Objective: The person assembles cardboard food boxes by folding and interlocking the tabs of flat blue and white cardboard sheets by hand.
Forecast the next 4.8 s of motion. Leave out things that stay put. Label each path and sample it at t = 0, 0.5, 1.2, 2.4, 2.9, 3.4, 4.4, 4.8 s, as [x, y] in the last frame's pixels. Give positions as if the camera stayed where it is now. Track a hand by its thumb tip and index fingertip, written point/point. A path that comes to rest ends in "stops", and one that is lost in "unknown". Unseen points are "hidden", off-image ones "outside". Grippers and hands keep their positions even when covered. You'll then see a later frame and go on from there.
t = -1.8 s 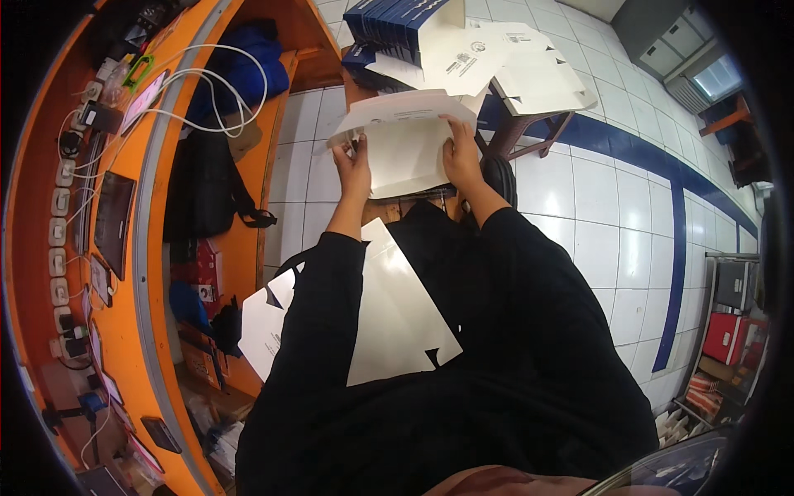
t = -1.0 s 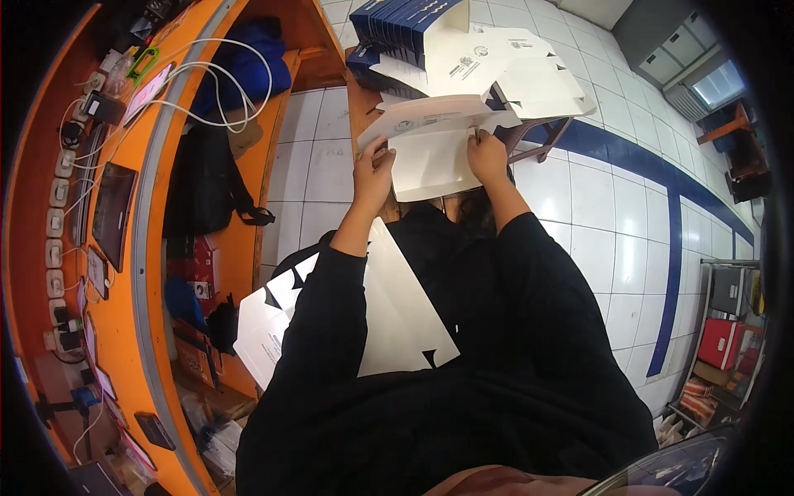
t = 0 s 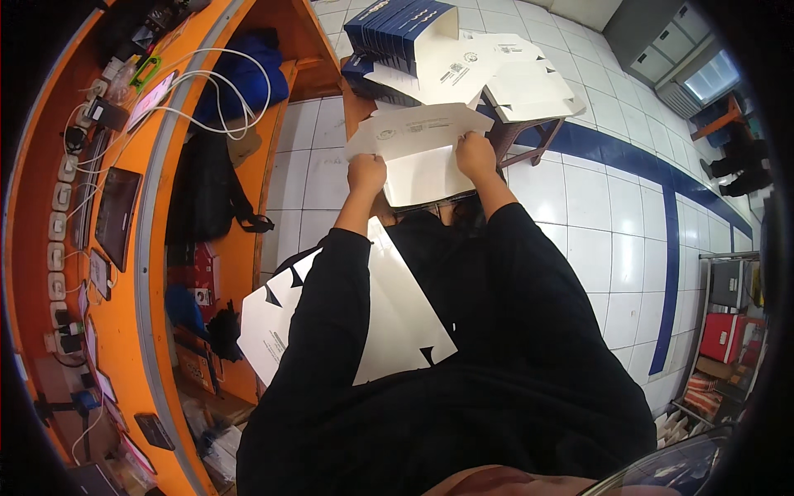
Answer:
stack of nested blue and white boxes: [421, 161] [417, 161] [405, 172] [405, 169] [384, 164] [382, 178] [368, 158] [381, 151]
left hand: [380, 156]/[377, 162] [375, 157]/[370, 166] [365, 172]/[354, 178] [366, 184]/[352, 179] [444, 185]/[432, 182] [385, 185]/[382, 168] [332, 150]/[323, 139] [403, 163]/[382, 138]
right hand: [460, 137]/[463, 141] [455, 139]/[458, 146] [446, 153]/[446, 152] [445, 164]/[450, 154] [439, 163]/[442, 153] [407, 171]/[406, 153] [403, 190]/[405, 117] [426, 154]/[448, 83]

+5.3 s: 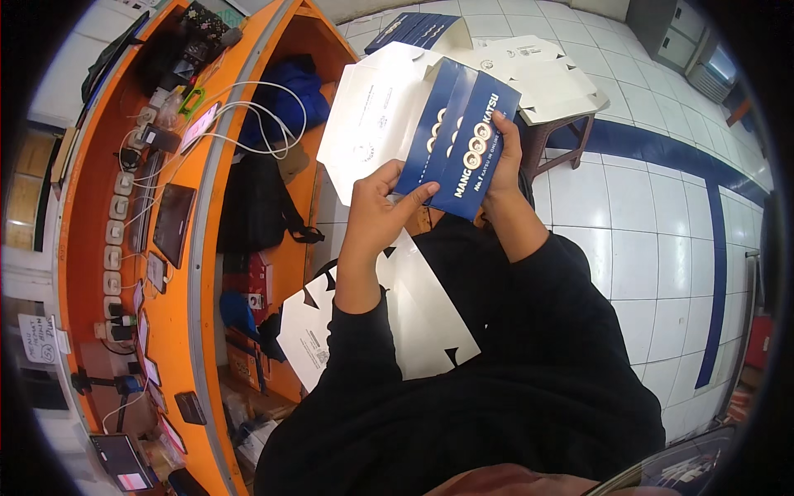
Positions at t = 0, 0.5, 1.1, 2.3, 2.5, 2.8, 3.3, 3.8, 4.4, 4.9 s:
stack of nested blue and white boxes: [434, 134] [416, 153] [398, 186] [444, 135] [426, 127] [437, 172] [388, 187] stops
blue and white cardboard box sheet: [403, 310] [403, 310] [403, 310] [403, 310] [403, 310] [403, 310] [356, 347] [287, 397] [119, 492] [169, 382]
left hand: [435, 186]/[426, 174] [439, 180]/[425, 155] [394, 138]/[391, 128] [447, 185]/[436, 163] [437, 179]/[427, 160] [431, 225]/[413, 196] [366, 282]/[351, 256] [307, 297]/[303, 297] [249, 337]/[255, 313] [340, 294]/[338, 268]
right hand: [498, 112]/[465, 105] [464, 128]/[458, 102] [429, 151]/[437, 108] [506, 121]/[472, 109] [508, 114]/[507, 103] [498, 126]/[515, 119] [402, 281]/[418, 242] [388, 285]/[378, 274] [344, 354]/[291, 366] [352, 286]/[328, 269]

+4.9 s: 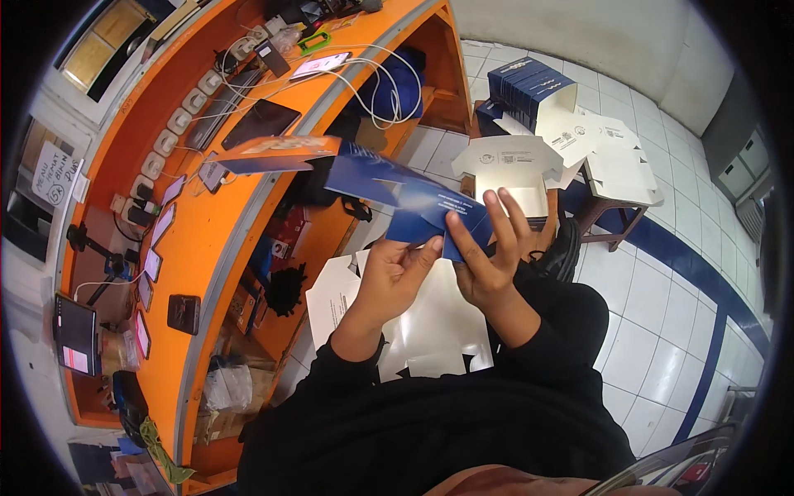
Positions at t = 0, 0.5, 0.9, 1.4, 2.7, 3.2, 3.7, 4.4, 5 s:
blue and white cardboard box sheet: [403, 196] [471, 233] [489, 226] [523, 233] [448, 211] [456, 272] [438, 336] [446, 331] [456, 342]
left hand: [433, 251]/[441, 229] [425, 270]/[431, 244] [423, 246]/[403, 214] [421, 244]/[409, 200] [418, 293]/[402, 235] [443, 306]/[447, 293] [476, 335]/[485, 342] [479, 332]/[473, 344] [471, 352]/[466, 348]
right hand: [444, 249]/[447, 221] [482, 205]/[487, 189] [491, 214]/[501, 199] [519, 208]/[513, 223] [540, 184]/[522, 182] [542, 183]/[531, 175] [498, 309]/[493, 290] [499, 287]/[498, 274] [484, 310]/[491, 312]

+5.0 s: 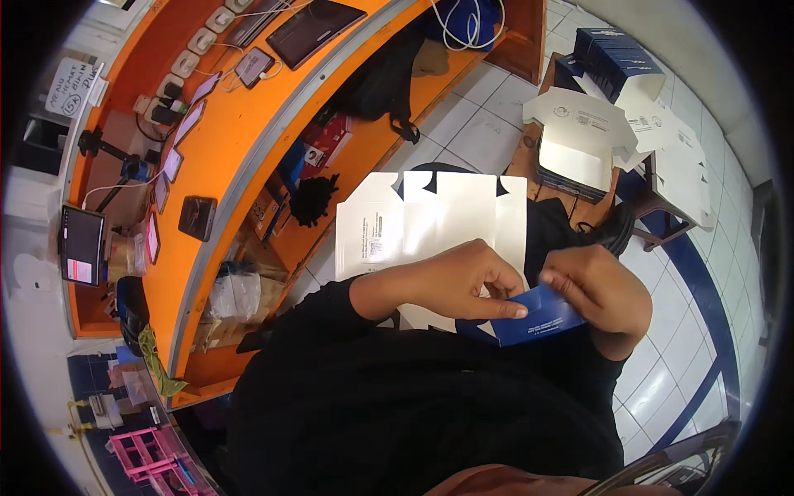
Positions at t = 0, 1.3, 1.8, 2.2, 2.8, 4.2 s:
blue and white cardboard box sheet: [527, 312] [480, 156] [518, 156] [531, 169] [555, 180] [581, 145]
left hand: [517, 317]/[510, 310] [497, 198]/[504, 169] [424, 142]/[469, 130] [451, 154]/[436, 96] [426, 147]/[454, 134] [544, 128]/[542, 121]
right hand: [546, 276]/[550, 280] [519, 225]/[530, 202] [559, 189]/[609, 139] [563, 199]/[621, 129] [675, 217]/[638, 150] [616, 156]/[618, 146]

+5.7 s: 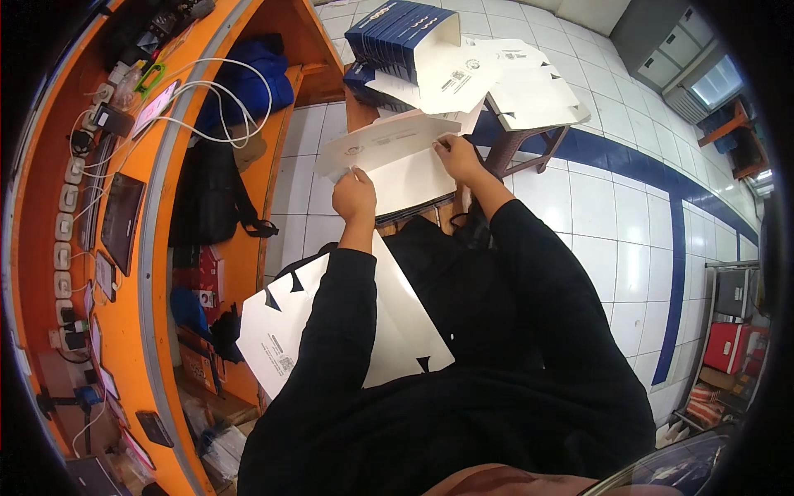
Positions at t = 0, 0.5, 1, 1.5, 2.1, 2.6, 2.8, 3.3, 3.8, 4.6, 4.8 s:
stack of nested blue and white boxes: [407, 192] [407, 192] [407, 192] [407, 192] [407, 192] [403, 171] [420, 166] [486, 159] [492, 150] [398, 176] [399, 184]
blue and white cardboard box sheet: [397, 167] [398, 171] [378, 158] [374, 162] [375, 158] [372, 163] hidden hidden hidden hidden hidden
blue and white cardboard box sheet: [382, 316] [382, 316] [382, 316] [382, 316] [382, 316] [382, 316] [382, 316] [382, 316] [382, 316] [382, 316] [344, 326]
left hand: [358, 168]/[355, 180] [370, 174]/[350, 187] [431, 152]/[419, 153] [425, 156]/[417, 150] [422, 164]/[414, 157] [426, 203]/[414, 197] [406, 147]/[403, 154] [430, 148]/[429, 150] [450, 190]/[436, 173] [356, 241]/[330, 217] [325, 288]/[295, 262]
right hand: [435, 143]/[437, 144] [444, 164]/[449, 154] [433, 170]/[438, 163] [426, 164]/[439, 164] [425, 161]/[435, 157] [422, 151]/[427, 157] [426, 127]/[432, 125] [478, 120]/[476, 101] [512, 119]/[503, 109] [430, 199]/[448, 187] [374, 270]/[400, 249]

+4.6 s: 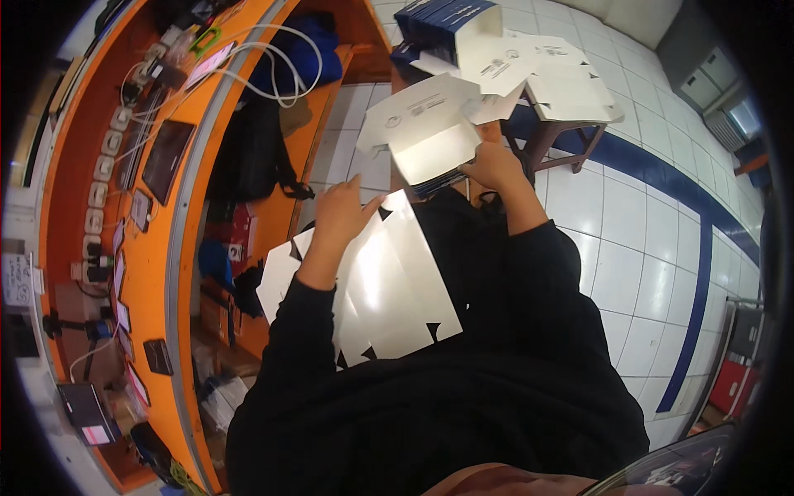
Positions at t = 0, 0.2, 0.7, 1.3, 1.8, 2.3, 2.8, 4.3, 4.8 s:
blue and white cardboard box sheet: [370, 279] [361, 289] [363, 293] [276, 273] [246, 206] [332, 189] [356, 185] [418, 300] [420, 318]
left hand: [385, 201]/[364, 177] [351, 243]/[325, 215] [313, 248]/[302, 250] [225, 287]/[240, 252] [277, 235]/[260, 212] [318, 247]/[326, 214] [315, 220]/[292, 182] [409, 308]/[429, 305] [414, 317]/[422, 325]
right hand: [460, 171]/[478, 163] [399, 230]/[427, 215] [388, 245]/[379, 231] [331, 345]/[306, 336] [346, 243]/[324, 227] [360, 206]/[342, 161] [403, 141]/[410, 137] [429, 288]/[432, 239] [428, 279]/[417, 263]

